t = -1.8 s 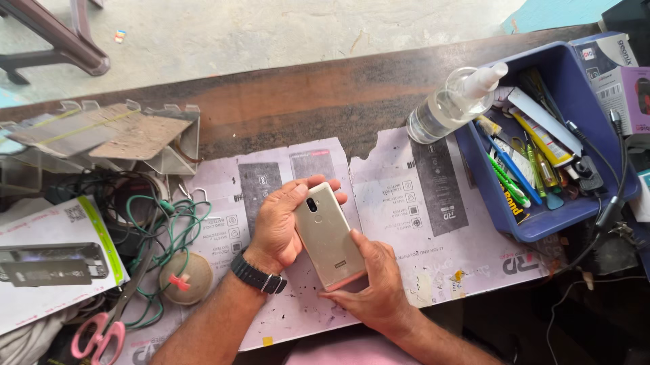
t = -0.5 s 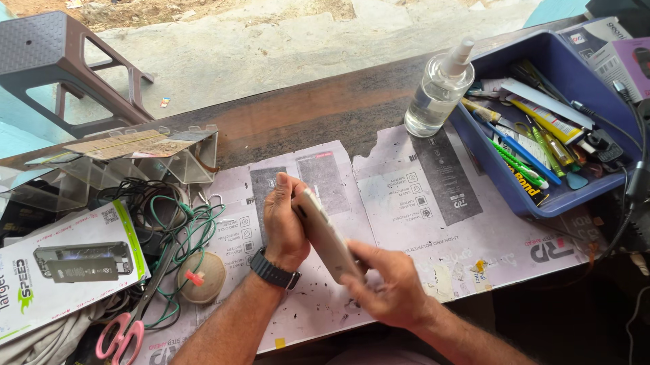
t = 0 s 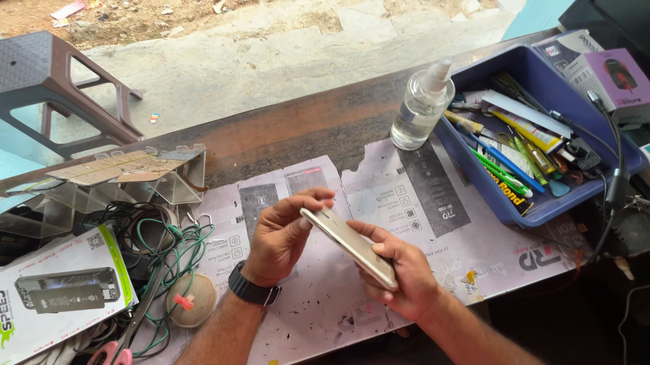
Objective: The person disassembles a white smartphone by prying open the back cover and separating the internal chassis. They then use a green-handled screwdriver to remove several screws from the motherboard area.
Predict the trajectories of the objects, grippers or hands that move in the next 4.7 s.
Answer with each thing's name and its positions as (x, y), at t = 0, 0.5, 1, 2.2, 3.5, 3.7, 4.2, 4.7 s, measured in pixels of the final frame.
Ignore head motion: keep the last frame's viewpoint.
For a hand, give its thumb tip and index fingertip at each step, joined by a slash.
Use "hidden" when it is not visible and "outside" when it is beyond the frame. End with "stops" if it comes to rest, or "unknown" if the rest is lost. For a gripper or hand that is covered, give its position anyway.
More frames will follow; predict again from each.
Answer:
white and gold smartphone: (350, 247) (334, 242) (353, 242) (362, 250) (361, 252) (361, 251) (354, 245) (336, 235)
left hand: (310, 220)/(318, 206) (311, 213)/(321, 201) (303, 204)/(332, 206) (316, 208)/(335, 216) (316, 207)/(335, 214) (315, 206)/(336, 214) (309, 201)/(334, 211) (294, 190)/(317, 192)
right hand: (375, 243)/(348, 228) (353, 274)/(330, 232) (373, 226)/(344, 233) (367, 230)/(332, 236) (367, 233)/(335, 240) (366, 232)/(335, 240) (367, 239)/(337, 243) (347, 266)/(346, 229)

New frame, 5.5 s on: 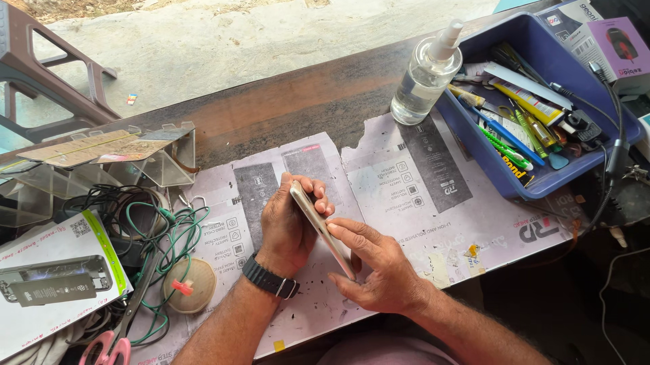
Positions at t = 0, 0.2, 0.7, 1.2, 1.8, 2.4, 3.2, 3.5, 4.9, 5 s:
white and gold smartphone: (324, 230) (325, 230) (326, 231) (335, 231) (349, 217) (354, 216) (369, 220) (364, 219) stops
left hand: (282, 173)/(307, 189) (286, 175)/(309, 189) (287, 175)/(310, 189) (300, 227)/(324, 218) (320, 212)/(332, 201) (323, 188)/(323, 179) (310, 202)/(318, 191) (308, 191)/(316, 186) (348, 214)/(348, 201) (349, 216)/(347, 206)
right hand: (337, 280)/(329, 226) (335, 276)/(331, 227) (334, 279)/(330, 227) (343, 251)/(338, 228) (352, 239)/(349, 213) (393, 218)/(359, 201) (395, 213)/(362, 205) (382, 220)/(352, 213) (359, 245)/(358, 188) (361, 248)/(356, 195)

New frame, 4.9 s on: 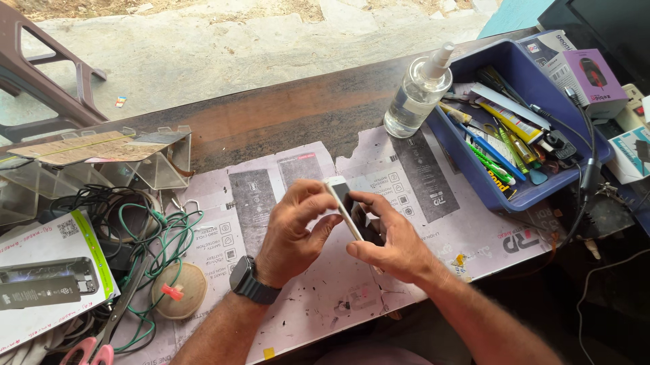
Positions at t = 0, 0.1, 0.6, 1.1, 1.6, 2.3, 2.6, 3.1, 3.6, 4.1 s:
white and gold smartphone: (355, 218) (355, 222) (356, 223) (356, 223) (353, 221) (351, 224) (349, 227) (350, 232) stops
left hand: (343, 220)/(343, 206) (343, 221)/(341, 212) (340, 223)/(336, 217) (340, 223)/(337, 218) (337, 220)/(339, 219) (338, 222)/(335, 225) (337, 227)/(334, 224) (330, 240)/(326, 236) (324, 241)/(323, 240) (323, 237)/(324, 238)
right hand: (352, 250)/(352, 195) (354, 253)/(350, 202) (355, 252)/(346, 201) (357, 252)/(345, 202) (357, 253)/(344, 202) (357, 253)/(341, 208) (359, 254)/(339, 211) (345, 265)/(340, 208) stops

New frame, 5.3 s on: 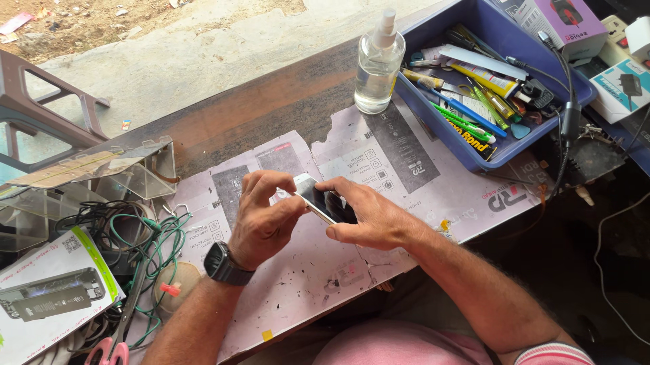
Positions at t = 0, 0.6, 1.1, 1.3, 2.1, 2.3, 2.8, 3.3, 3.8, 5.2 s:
left hand: (308, 209)/(305, 207) (299, 209)/(311, 204) (300, 210)/(313, 207) (300, 208)/(313, 207) (304, 211)/(313, 210) (304, 212)/(314, 209) (302, 211)/(310, 207) (314, 207)/(316, 203) (309, 220)/(309, 214) (285, 196)/(302, 198)
right hand: (333, 234)/(321, 186) (339, 238)/(324, 184) (342, 239)/(321, 185) (342, 240)/(321, 185) (344, 240)/(321, 187) (344, 240)/(321, 188) (340, 236)/(321, 194) (340, 234)/(323, 197) (334, 243)/(317, 196) (321, 234)/(330, 175)

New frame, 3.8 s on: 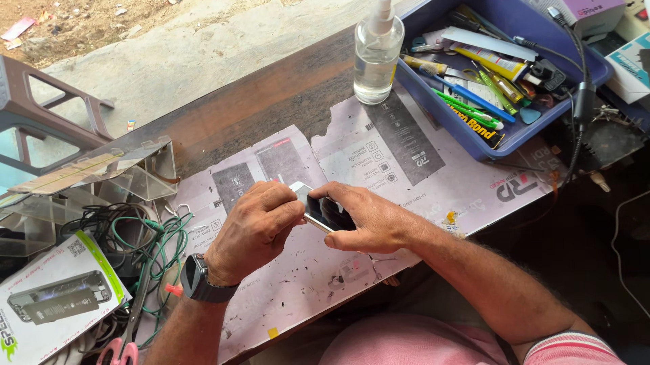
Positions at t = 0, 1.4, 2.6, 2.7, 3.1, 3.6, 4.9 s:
white and gold smartphone: (327, 212) (322, 195) (321, 198) (321, 196) (321, 196) (321, 202) (323, 209)
small black SIM tray: hidden hidden (295, 205) (295, 204) (289, 209) hidden (224, 226)
left hand: (305, 220)/(304, 214) (281, 195)/(299, 196) (290, 205)/(294, 212) (289, 205)/(294, 213) (278, 214)/(282, 221) (228, 230)/(224, 243) (305, 209)/(289, 195)
right hand: (332, 243)/(314, 194) (319, 233)/(326, 172) (315, 238)/(327, 174) (317, 237)/(329, 175) (315, 235)/(331, 173) (314, 240)/(328, 180) (331, 246)/(309, 189)

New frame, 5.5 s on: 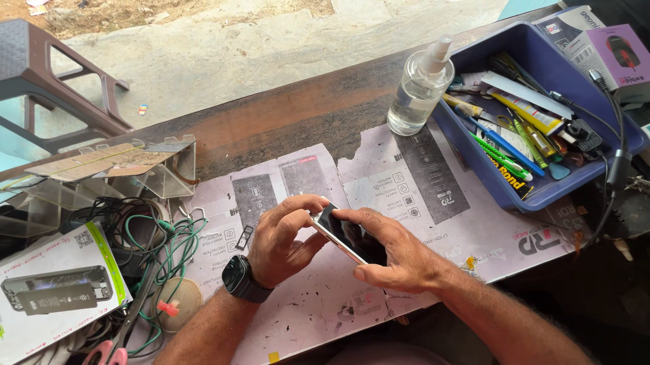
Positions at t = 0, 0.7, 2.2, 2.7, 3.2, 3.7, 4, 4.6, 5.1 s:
white and gold smartphone: (349, 236) (354, 239) (349, 238) (354, 248) (363, 263) (357, 260) (355, 258) (355, 255) (354, 246)
left hand: (337, 232)/(310, 220) (339, 236)/(313, 226) (329, 228)/(309, 225) (344, 242)/(312, 240) (347, 265)/(325, 274) (342, 255)/(317, 257) (345, 255)/(316, 252) (343, 250)/(317, 246) (339, 240)/(319, 229)
right hand: (361, 275)/(337, 214) (364, 273)/(336, 219) (361, 270)/(331, 219) (372, 287)/(336, 224) (385, 307)/(337, 246) (381, 295)/(331, 238) (380, 287)/(329, 238) (381, 283)/(328, 235) (366, 273)/(330, 222)

